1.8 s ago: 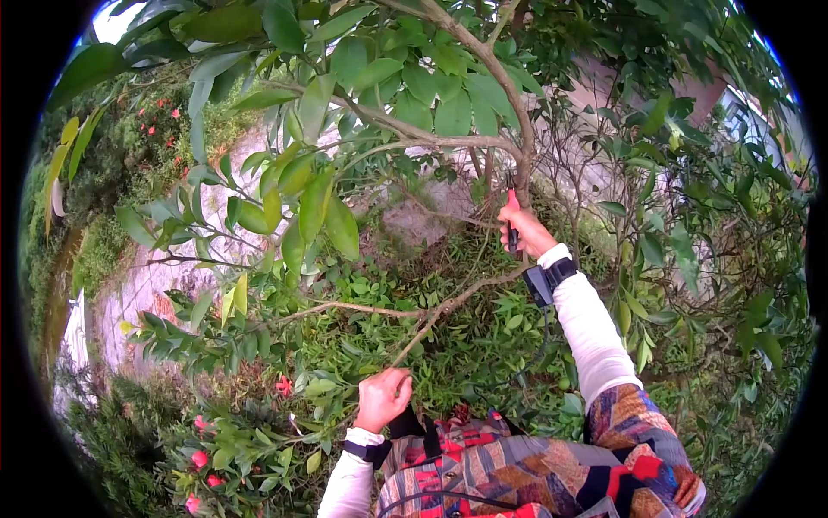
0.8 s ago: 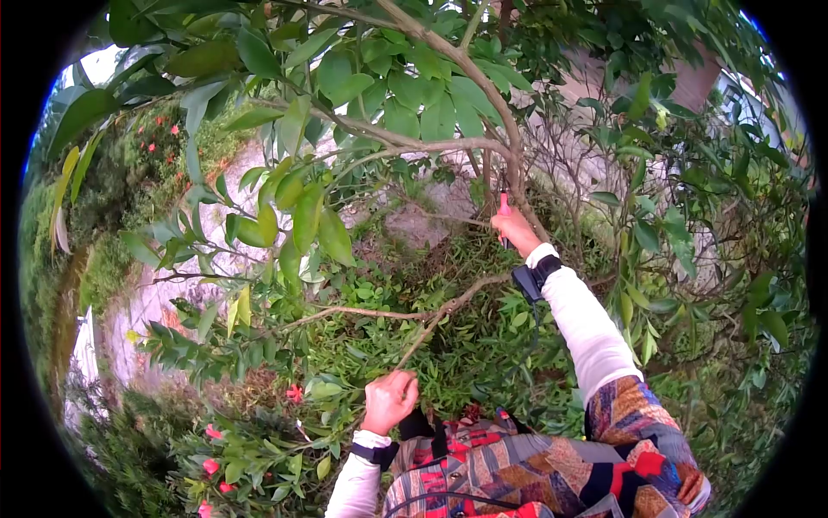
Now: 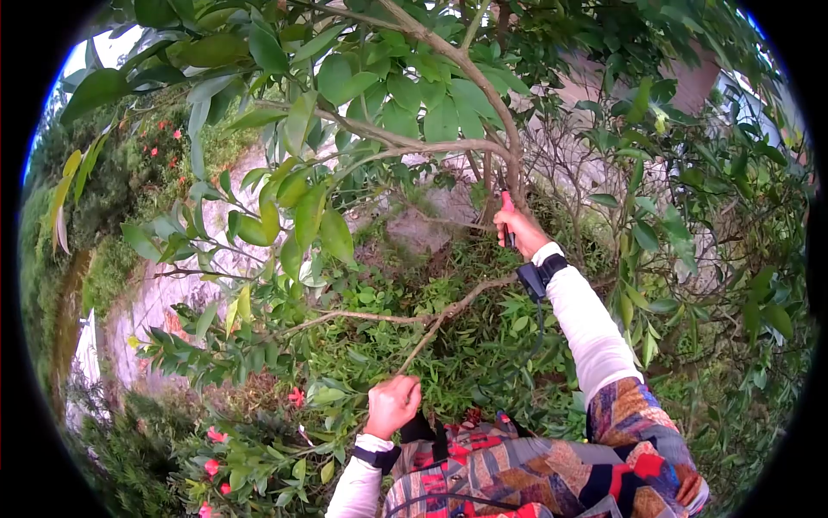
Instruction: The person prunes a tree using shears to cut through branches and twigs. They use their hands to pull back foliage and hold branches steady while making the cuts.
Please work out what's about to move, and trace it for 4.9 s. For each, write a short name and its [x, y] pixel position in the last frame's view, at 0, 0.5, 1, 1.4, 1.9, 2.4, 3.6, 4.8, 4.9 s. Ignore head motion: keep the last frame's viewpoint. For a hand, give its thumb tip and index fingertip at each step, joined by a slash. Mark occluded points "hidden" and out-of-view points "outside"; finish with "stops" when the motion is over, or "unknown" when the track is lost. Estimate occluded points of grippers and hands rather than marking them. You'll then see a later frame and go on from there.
red and black pruning shears: [507, 207] [501, 211] [500, 210] [473, 282] [464, 245] [446, 246] [392, 208] [468, 318] [441, 297]
left hand: [417, 381]/[416, 380] [417, 380]/[416, 379] [417, 380]/[416, 379] [418, 381]/[416, 381] [419, 380]/[417, 378] [403, 367]/[402, 364] [387, 358]/[386, 353] stops
right hand: [495, 214]/[495, 218] [493, 205]/[486, 212] [489, 207]/[492, 214] [482, 294]/[494, 289] [471, 274]/[456, 262] [446, 273]/[430, 260] [393, 230]/[369, 229] [463, 378]/[454, 296] [436, 348]/[434, 264]

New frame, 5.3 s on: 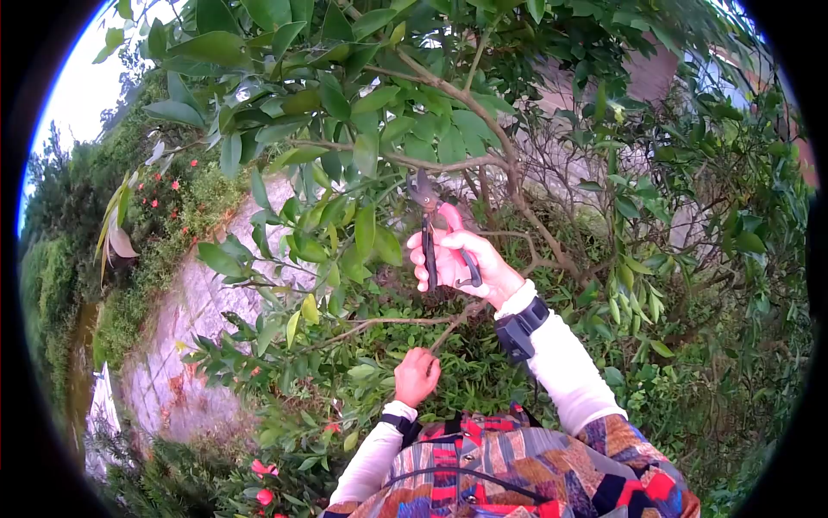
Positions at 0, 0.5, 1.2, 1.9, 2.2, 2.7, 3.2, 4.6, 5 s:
red and black pruning shears: [437, 220] [439, 214] [439, 205] [456, 193] [454, 193] [448, 180] [444, 183] [436, 196] [435, 244]
left hand: [437, 357]/[433, 357] [451, 366]/[445, 367] stops
right hand: [446, 234]/[411, 241] [445, 223]/[416, 236] [439, 225]/[426, 228] [474, 208]/[451, 219] [474, 207]/[453, 221] [462, 191]/[440, 207] [457, 198]/[443, 208] [434, 212]/[431, 220] [442, 261]/[428, 264]

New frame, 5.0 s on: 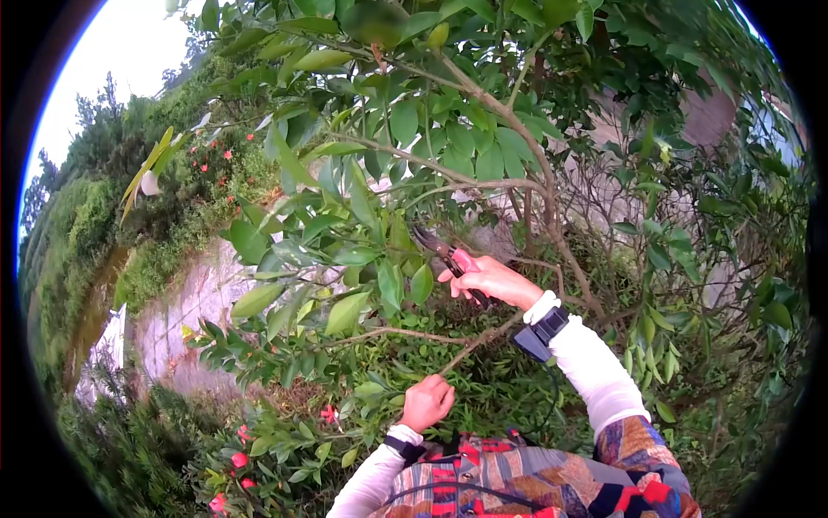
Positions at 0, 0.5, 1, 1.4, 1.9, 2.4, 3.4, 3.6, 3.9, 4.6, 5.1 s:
red and black pruning shears: [454, 260] [494, 302] [440, 340] [445, 341] [445, 345] [446, 348] [438, 368] [427, 380] [432, 386] stops
left hand: [452, 386]/[446, 389] [457, 390]/[450, 378] [461, 393]/[448, 388] [451, 384]/[452, 383] [446, 383]/[451, 386] [445, 380]/[451, 388] [432, 377]/[442, 391] [425, 375]/[441, 382] [426, 376]/[431, 371] [426, 380]/[433, 375] [430, 381]/[437, 375]
right hand: [457, 279]/[445, 279] [493, 318]/[484, 312] [437, 362]/[428, 355] [440, 362]/[431, 356] [448, 370]/[444, 369] [449, 370]/[446, 373] [451, 386]/[443, 377] [448, 390]/[433, 373] [450, 393]/[434, 367] [471, 381]/[466, 384] [473, 382]/[469, 387]

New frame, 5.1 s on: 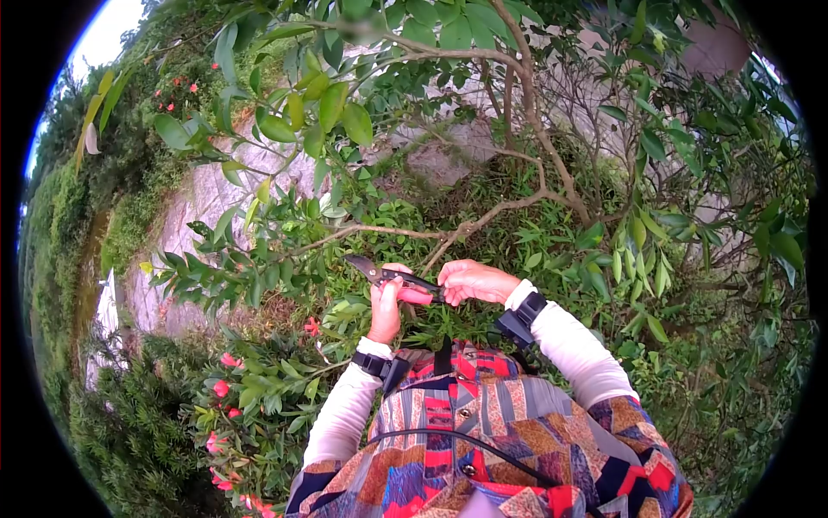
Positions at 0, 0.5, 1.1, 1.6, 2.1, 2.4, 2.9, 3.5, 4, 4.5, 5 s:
red and black pruning shears: [400, 282] [403, 284] [394, 277] [393, 270] [437, 210] [441, 144] [426, 105] stops
left hand: [397, 275]/[405, 268] [397, 268]/[409, 270] [397, 269]/[400, 260] [404, 273]/[405, 255] [432, 285]/[422, 265] [431, 287]/[429, 281] stops
right hand: [445, 276]/[442, 282] [445, 287]/[437, 292] [421, 297]/[416, 251] [418, 292]/[412, 244] [444, 243]/[441, 205] [442, 167]/[448, 145] [426, 131]/[447, 97] [432, 125]/[449, 108] [435, 130]/[452, 106] [420, 123]/[443, 101] [433, 120]/[453, 104]

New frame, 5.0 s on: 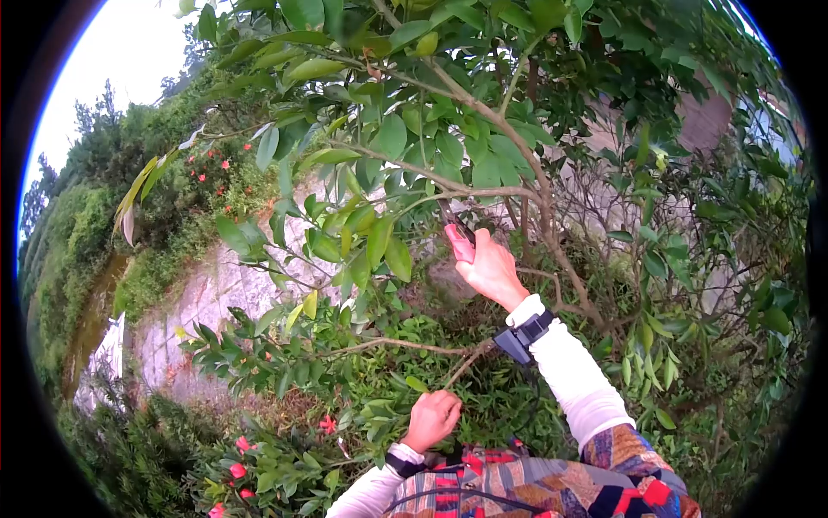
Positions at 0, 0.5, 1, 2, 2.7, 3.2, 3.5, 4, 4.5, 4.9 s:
red and black pruning shears: [458, 238] [460, 244] [465, 243] [420, 381] [419, 374] [418, 378] [418, 376] [429, 359] [425, 366] [440, 379]
left hand: [458, 401]/[458, 401] [459, 403]/[457, 402] [458, 403]/[456, 403] [440, 390]/[445, 388] [442, 388]/[450, 390] [436, 386]/[444, 388] [438, 386]/[444, 386] [445, 388]/[448, 381] [434, 383]/[440, 385] [434, 391]/[446, 390]
right hand: [463, 257]/[480, 240] [468, 264]/[483, 245] [473, 261]/[484, 242] [444, 403]/[438, 367] [450, 390]/[436, 374] [461, 381]/[456, 385] [460, 381]/[454, 385] [483, 347]/[478, 335] [442, 383]/[445, 350] [443, 412]/[445, 362]

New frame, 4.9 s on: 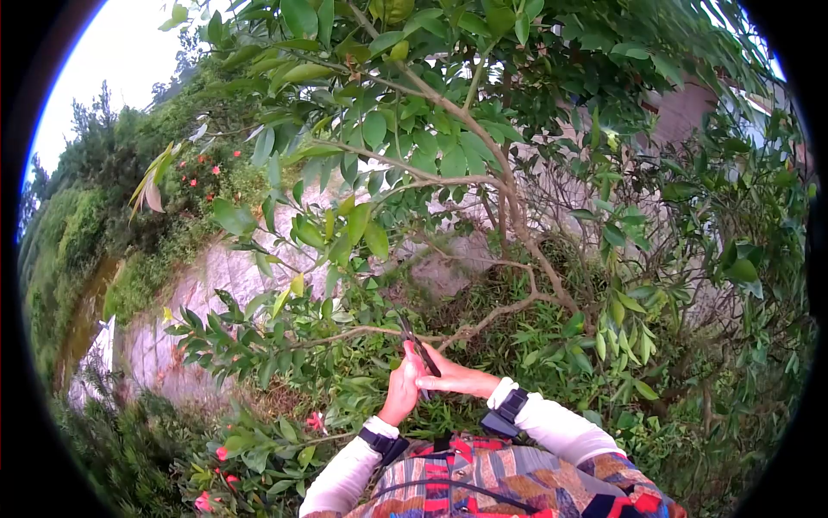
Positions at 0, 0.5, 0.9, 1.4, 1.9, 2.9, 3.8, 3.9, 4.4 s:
red and black pruning shears: [415, 351] [445, 324] [467, 205] [448, 200] [438, 186] [459, 152] [605, 289] [609, 300] [655, 349]
left hand: [409, 360]/[421, 364] [422, 367]/[418, 370] [422, 371]/[415, 369] [414, 368]/[410, 365] [410, 364]/[405, 362] [401, 351]/[400, 348] [400, 347]/[399, 345] stops
right hand: [418, 380]/[421, 339] [449, 341]/[436, 308] [475, 235]/[470, 200] [456, 222]/[451, 197] [448, 204]/[461, 174] [453, 182]/[488, 145] [603, 334]/[627, 287] [606, 345]/[633, 299] [636, 378]/[678, 332]

